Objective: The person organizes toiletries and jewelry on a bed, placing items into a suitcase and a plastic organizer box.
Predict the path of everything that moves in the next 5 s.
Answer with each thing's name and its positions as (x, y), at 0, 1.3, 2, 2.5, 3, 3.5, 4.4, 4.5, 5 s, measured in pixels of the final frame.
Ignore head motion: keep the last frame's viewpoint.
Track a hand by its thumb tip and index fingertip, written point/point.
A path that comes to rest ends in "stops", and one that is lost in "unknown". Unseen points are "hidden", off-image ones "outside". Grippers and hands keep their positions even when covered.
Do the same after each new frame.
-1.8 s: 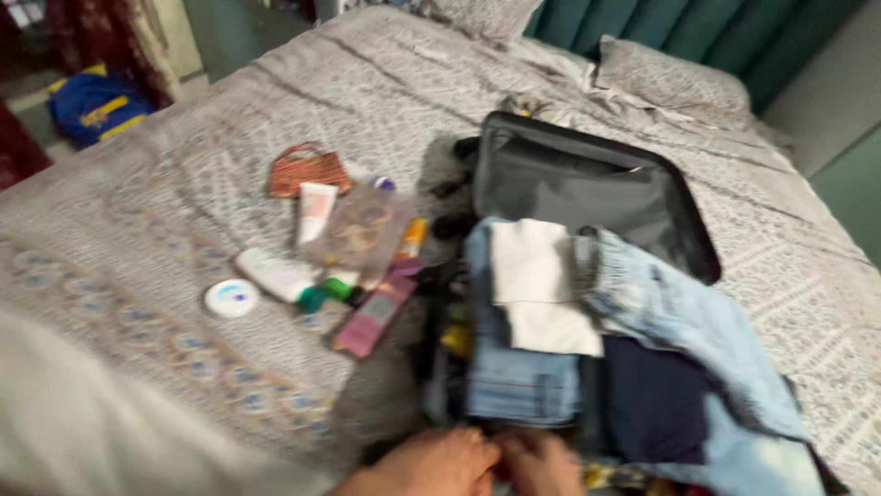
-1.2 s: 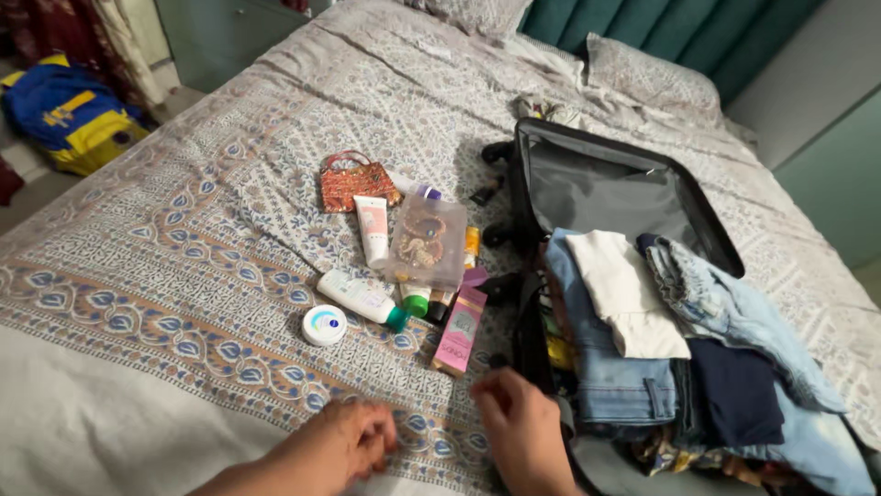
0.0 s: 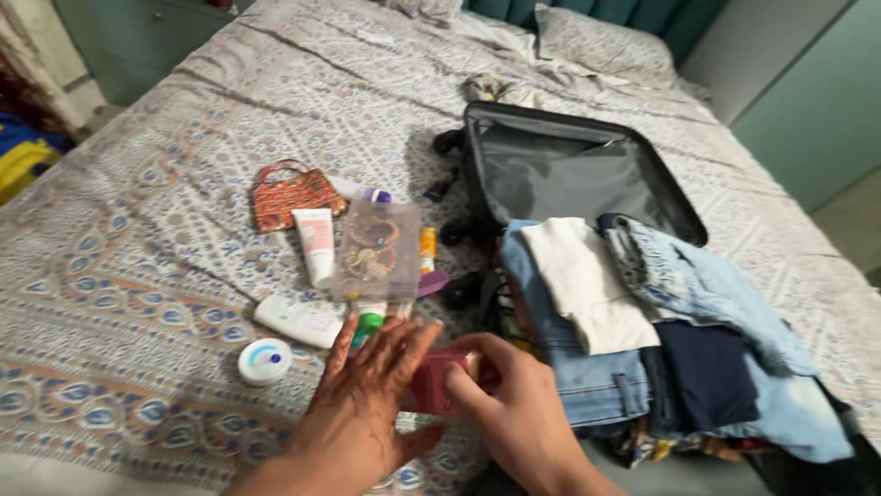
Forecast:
pink Pond's BB cream carton: (443, 382) (494, 352) (419, 402) (445, 379) (522, 363) (515, 383) (521, 344) (552, 355) (486, 284)
left hand: (439, 438)/(434, 321) (496, 389)/(468, 304) (434, 434)/(426, 346) (460, 434)/(463, 350) (534, 407)/(511, 359) (512, 429)/(510, 355) (493, 371)/(485, 290) (555, 350)/(549, 267) (506, 300)/(483, 233)
right hand: (451, 377)/(458, 349) (524, 349)/(538, 324) (480, 388)/(456, 387) (498, 348)/(481, 359) (516, 342)/(491, 360) (513, 344)/(491, 359) (518, 340)/(488, 344) (514, 331)/(480, 333) (492, 362)/(456, 353)

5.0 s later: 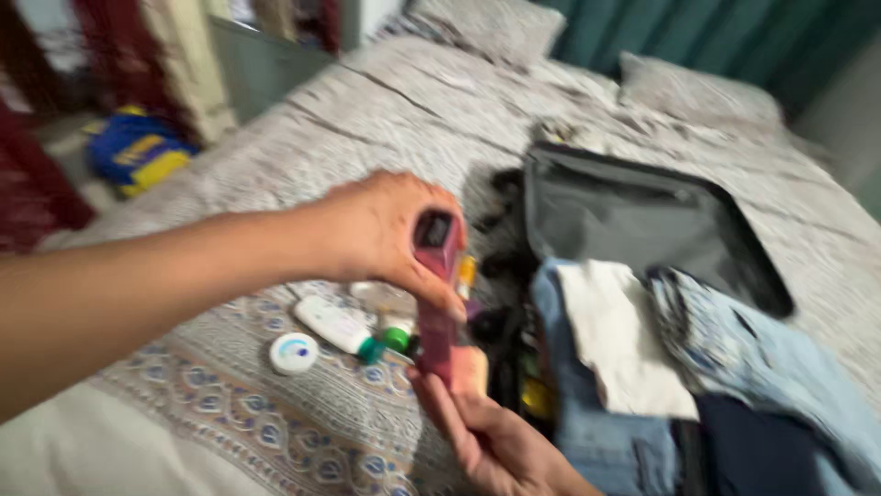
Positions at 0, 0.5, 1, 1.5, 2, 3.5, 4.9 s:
pink Pond's BB cream carton: (438, 300) (423, 304) (438, 330) (377, 209) (359, 263) (360, 374) (304, 353)
pink BB cream tube: hidden hidden hidden (461, 352) (437, 393) (418, 405) (474, 366)
silver tube cap: hidden hidden hidden (497, 388) (490, 386) (405, 375) (435, 382)
left hand: (449, 318)/(446, 252) (426, 285)/(433, 246) (420, 347)/(442, 276) (357, 234)/(358, 161) (331, 289)/(329, 286) (400, 364)/(411, 364) (380, 362)/(404, 403)
right hand: (463, 391)/(430, 375) (458, 400)/(425, 387) (442, 424)/(431, 393) (514, 382)/(497, 379) (508, 370)/(485, 374) (423, 411)/(421, 444) (488, 365)/(475, 335)

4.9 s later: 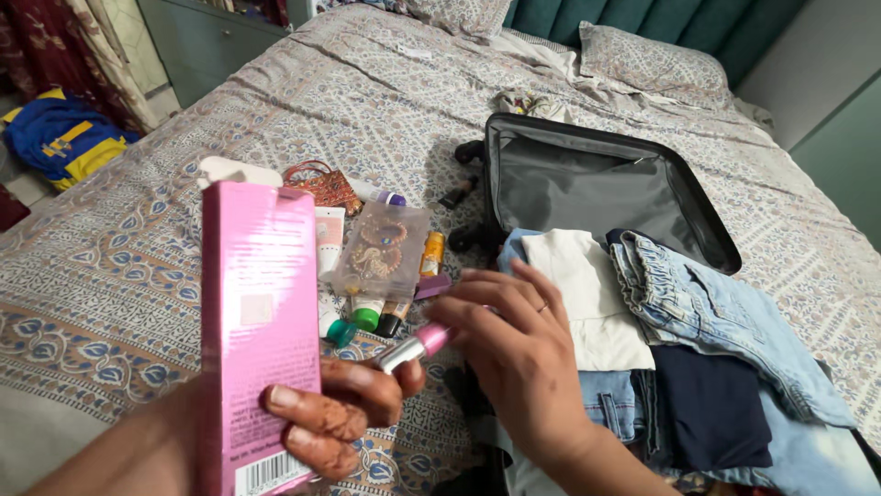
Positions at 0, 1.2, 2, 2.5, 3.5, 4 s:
pink Pond's BB cream carton: (262, 338) (326, 348) (288, 332) stops
pink BB cream tube: (438, 336) (442, 358) (490, 339) (497, 340) (474, 347) (475, 359)
silver tube cap: (401, 355) (380, 291) (403, 313) stops
left hand: (344, 341)/(370, 378) (381, 306)/(376, 333) (385, 310)/(403, 314) (377, 314)/(401, 327) (368, 314)/(399, 326) (381, 307)/(404, 319)
right hand: (452, 335)/(437, 306) (432, 337)/(413, 358) (508, 336)/(469, 313) (510, 344)/(476, 319) (486, 365)/(469, 345) (483, 375)/(471, 358)

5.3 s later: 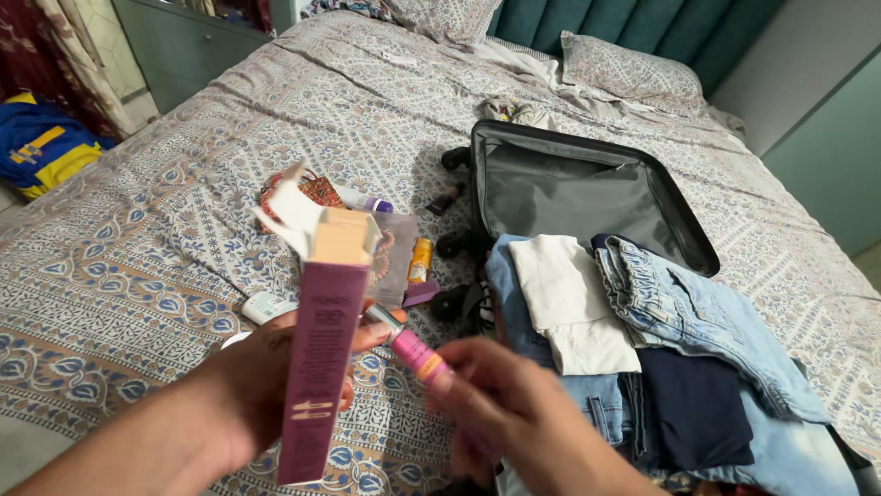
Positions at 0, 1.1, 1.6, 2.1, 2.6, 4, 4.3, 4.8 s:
pink Pond's BB cream carton: (321, 361) (267, 341) (332, 338) (341, 337) (255, 308) (232, 309) (321, 316) (365, 347)
pink BB cream tube: (434, 372) (414, 370) (413, 365) (423, 349) (415, 363) (424, 352) (457, 336) (529, 274)
silver tube cap: (383, 320) (379, 308) (391, 310) (409, 285) (390, 299) (392, 286) (498, 240) (612, 262)
left hand: (366, 327)/(374, 332) (356, 305)/(384, 316) (385, 299)/(388, 338) (357, 305)/(384, 318) (381, 298)/(416, 300) (379, 278)/(415, 297) (353, 300)/(388, 304) (362, 298)/(369, 367)
right hand: (442, 384)/(432, 378) (442, 357)/(445, 406) (396, 381)/(397, 405) (401, 387)/(402, 383) (440, 365)/(419, 399) (454, 343)/(461, 386) (508, 301)/(458, 312) (538, 269)/(560, 257)

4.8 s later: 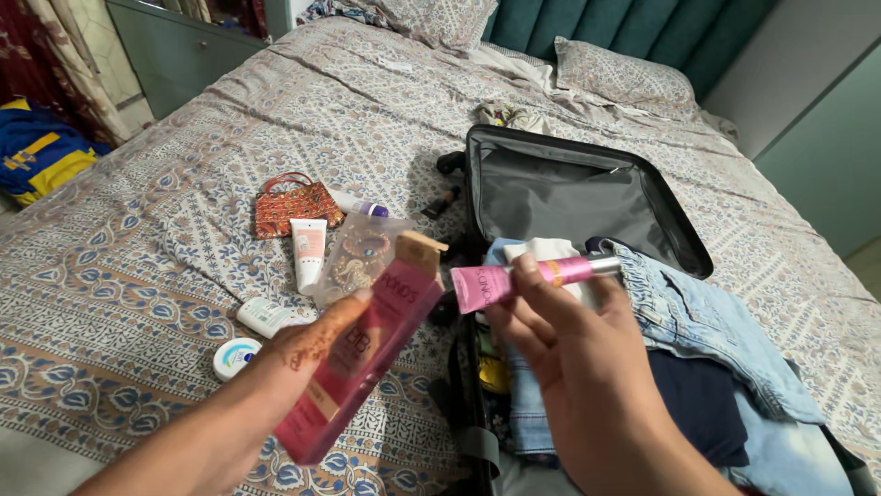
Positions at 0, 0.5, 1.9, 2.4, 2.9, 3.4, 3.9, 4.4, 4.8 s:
pink Pond's BB cream carton: (361, 353) (384, 383) (393, 302) (403, 294) (399, 280) (417, 282) (404, 296) (423, 297) (416, 296)
pink BB cream tube: (523, 278) (525, 272) (660, 155) (516, 207) (617, 197) (595, 355) (592, 362) (589, 358) (586, 358)
silver tube cap: (604, 266) (572, 245) (826, 103) (645, 152) (781, 87) (559, 243) (562, 230) stops
left hand: (357, 304)/(365, 373) (402, 341)/(391, 389) (405, 349)/(380, 302) (403, 344)/(383, 296) (417, 320)/(395, 249) (421, 316)/(416, 247) (422, 335)/(401, 273) (417, 352)/(392, 268) (415, 342)/(390, 275)
right hand: (531, 274)/(554, 261) (519, 273)/(576, 244) (804, 159)/(735, 143) (633, 178)/(682, 147) (755, 152)/(712, 142) (475, 245)/(492, 283) (486, 257)/(481, 266) (488, 256)/(482, 284) (485, 256)/(477, 279)

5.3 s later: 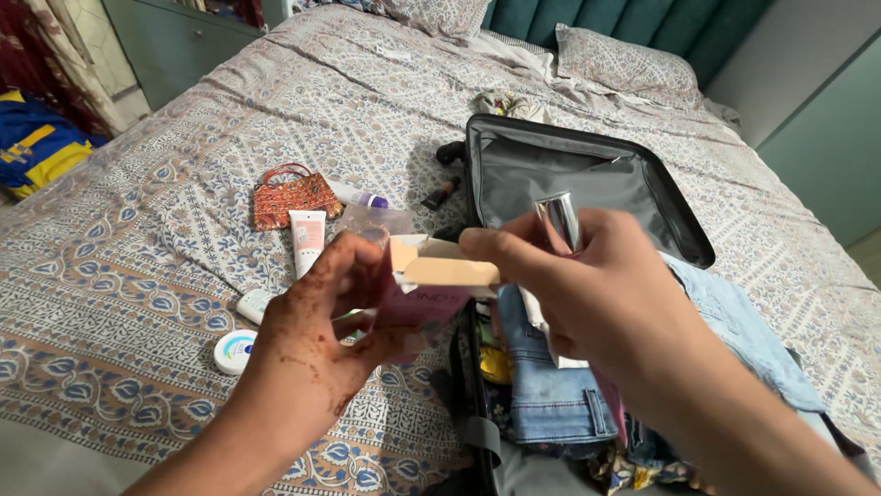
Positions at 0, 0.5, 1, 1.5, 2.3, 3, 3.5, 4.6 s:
pink Pond's BB cream carton: (417, 289) (433, 328) (427, 329) (416, 339) (396, 275) (357, 301) (346, 316) (365, 314)
pink BB cream tube: (595, 355) (589, 358) (584, 360) (578, 363) (556, 343) (525, 202) (427, 229) (392, 288)
silver tube cap: (557, 220) (522, 258) (509, 263) (542, 217) (557, 191) (441, 184) hidden hidden
left hand: (410, 346)/(389, 274) (427, 302)/(395, 279) (426, 312)/(410, 299) (350, 264)/(431, 282) (354, 208)/(416, 214) (336, 223)/(379, 239) (340, 234)/(367, 257) (365, 260)/(398, 258)
right hand: (478, 245)/(497, 276) (462, 294)/(494, 308) (454, 294)/(482, 306) (472, 240)/(488, 293) (511, 186)/(500, 227) (514, 233)/(442, 165) (431, 271)/(413, 188) (418, 291)/(413, 266)

